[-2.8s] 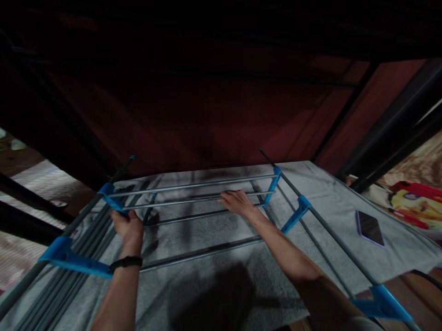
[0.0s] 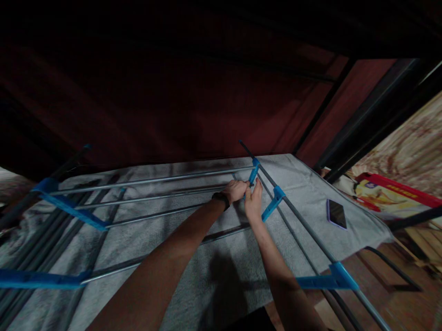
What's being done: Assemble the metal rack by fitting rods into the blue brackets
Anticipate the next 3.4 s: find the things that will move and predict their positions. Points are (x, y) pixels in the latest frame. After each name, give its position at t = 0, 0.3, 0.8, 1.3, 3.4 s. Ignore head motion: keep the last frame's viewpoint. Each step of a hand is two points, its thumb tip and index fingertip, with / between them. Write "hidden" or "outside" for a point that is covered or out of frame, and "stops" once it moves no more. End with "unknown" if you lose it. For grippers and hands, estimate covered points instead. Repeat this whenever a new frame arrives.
right hand: (249, 190)/(254, 180) (240, 247)/(237, 233) (262, 243)/(262, 231) (260, 227)/(258, 224) unknown

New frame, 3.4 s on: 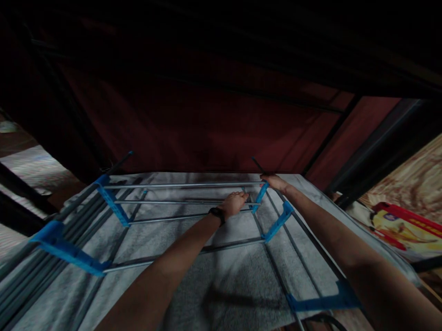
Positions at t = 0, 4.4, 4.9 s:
left hand: (244, 204)/(248, 199) (254, 207)/(253, 206) (211, 206)/(215, 202)

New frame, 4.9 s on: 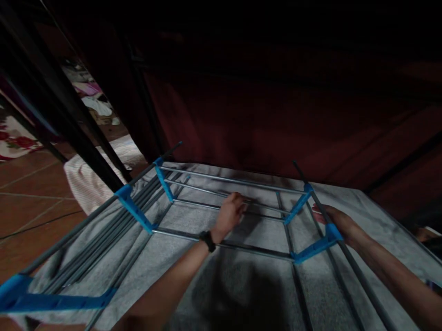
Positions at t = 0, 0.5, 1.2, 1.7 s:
silver metal rod: (224, 195) (223, 195) (231, 199) (228, 203)
metal rack frame with blue brackets: (221, 245) (221, 245) (230, 255) hidden
left hand: (244, 206)/(248, 201) (170, 191)/(165, 184) (175, 196)/(173, 194) unknown
right hand: (320, 208)/(314, 207) (318, 212)/(316, 204) (303, 214)/(295, 202) (181, 198)/(177, 193)

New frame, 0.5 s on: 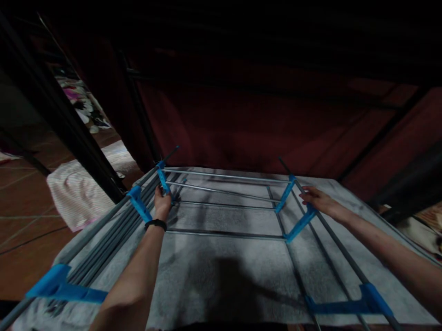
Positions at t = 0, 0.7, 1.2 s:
metal rack frame with blue brackets: (224, 234) (234, 241) hidden
left hand: (171, 193)/(166, 187) (176, 196)/(175, 195) unknown
right hand: (301, 195)/(299, 189) (290, 196)/(282, 188) (185, 196)/(180, 192)

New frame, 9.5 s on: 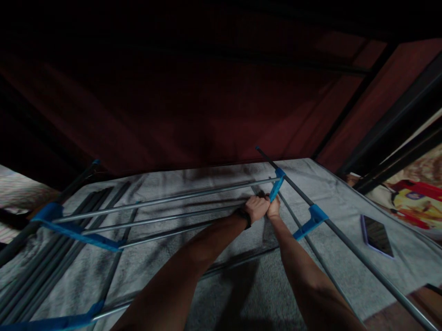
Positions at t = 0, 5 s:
silver metal rod: (186, 214) (183, 201)
metal rack frame with blue brackets: (211, 268) (194, 263)
left hand: (266, 207)/(268, 204) (267, 194)/(267, 191)
right hand: (269, 191)/(268, 197) (278, 177)/(273, 184)

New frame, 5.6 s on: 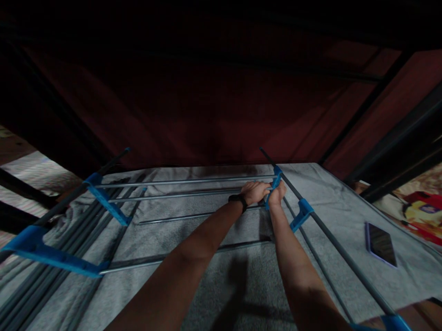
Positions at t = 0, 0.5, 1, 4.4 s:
left hand: (269, 192)/(270, 189) (269, 193)/(270, 188) (236, 217)/(249, 207) unknown
right hand: (283, 178)/(276, 184) (277, 182)/(271, 182) (273, 201)/(272, 195) (256, 257)/(246, 247)

